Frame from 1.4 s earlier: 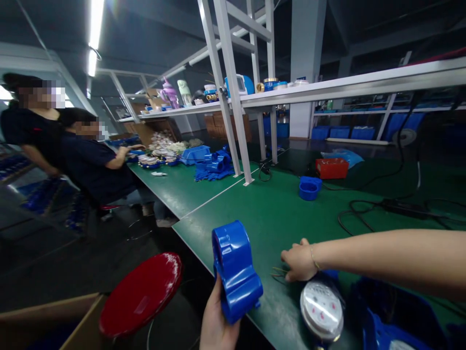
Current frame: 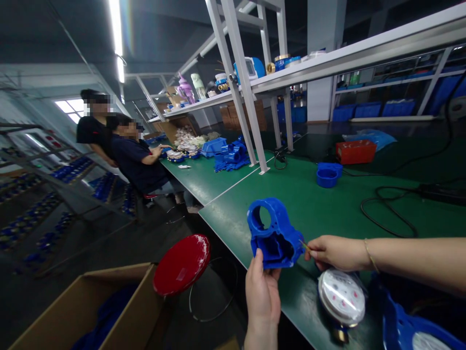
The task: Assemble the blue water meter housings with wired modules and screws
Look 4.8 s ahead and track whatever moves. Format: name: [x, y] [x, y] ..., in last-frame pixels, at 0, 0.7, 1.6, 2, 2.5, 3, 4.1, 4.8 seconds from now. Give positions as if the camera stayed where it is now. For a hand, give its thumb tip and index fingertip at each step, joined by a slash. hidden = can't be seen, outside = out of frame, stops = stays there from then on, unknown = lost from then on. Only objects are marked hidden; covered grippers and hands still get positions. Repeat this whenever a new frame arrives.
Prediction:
blue plastic meter housing: [274, 234] [280, 233] [267, 306] [281, 269] [290, 260] [289, 254] [295, 252] [319, 246]
left hand: [263, 249]/[267, 245] [273, 252]/[269, 241] [253, 258]/[269, 252] [262, 235]/[274, 235] [270, 228]/[281, 228] [265, 224]/[275, 223] [283, 219]/[292, 219] [309, 192]/[314, 195]
right hand: [310, 255]/[308, 264] [310, 259]/[313, 262] [307, 271]/[310, 277] [309, 283]/[317, 291] [307, 276]/[315, 283] [319, 268]/[322, 277] [307, 265]/[310, 270] [322, 222]/[322, 214]

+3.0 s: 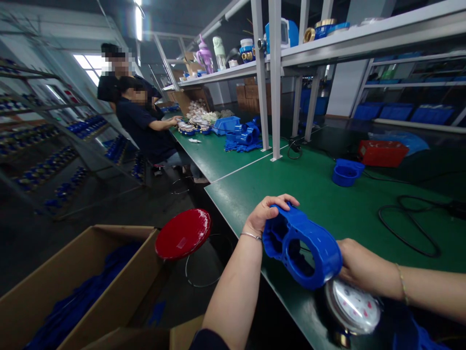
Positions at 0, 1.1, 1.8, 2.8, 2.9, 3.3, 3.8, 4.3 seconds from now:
blue plastic meter housing: [300, 246] [307, 245] [333, 244] [349, 271] [345, 271] [349, 274] [347, 270] [349, 264]
wired water meter with white dial: [354, 305] [354, 305] [354, 305] [354, 305] [354, 305] [347, 289] [345, 293] [348, 287]
left hand: [278, 210]/[287, 211] [299, 209]/[307, 211] [332, 185]/[333, 189] [327, 227]/[325, 233] [319, 225]/[323, 229] [335, 240]/[320, 223] [328, 250]/[315, 232] [334, 252]/[322, 231]
right hand: [328, 266]/[329, 276] [317, 262]/[317, 266] [342, 220]/[340, 211] [361, 246]/[349, 234] [360, 242]/[352, 240] [364, 246]/[363, 250] [351, 240]/[360, 247] [354, 229]/[363, 244]

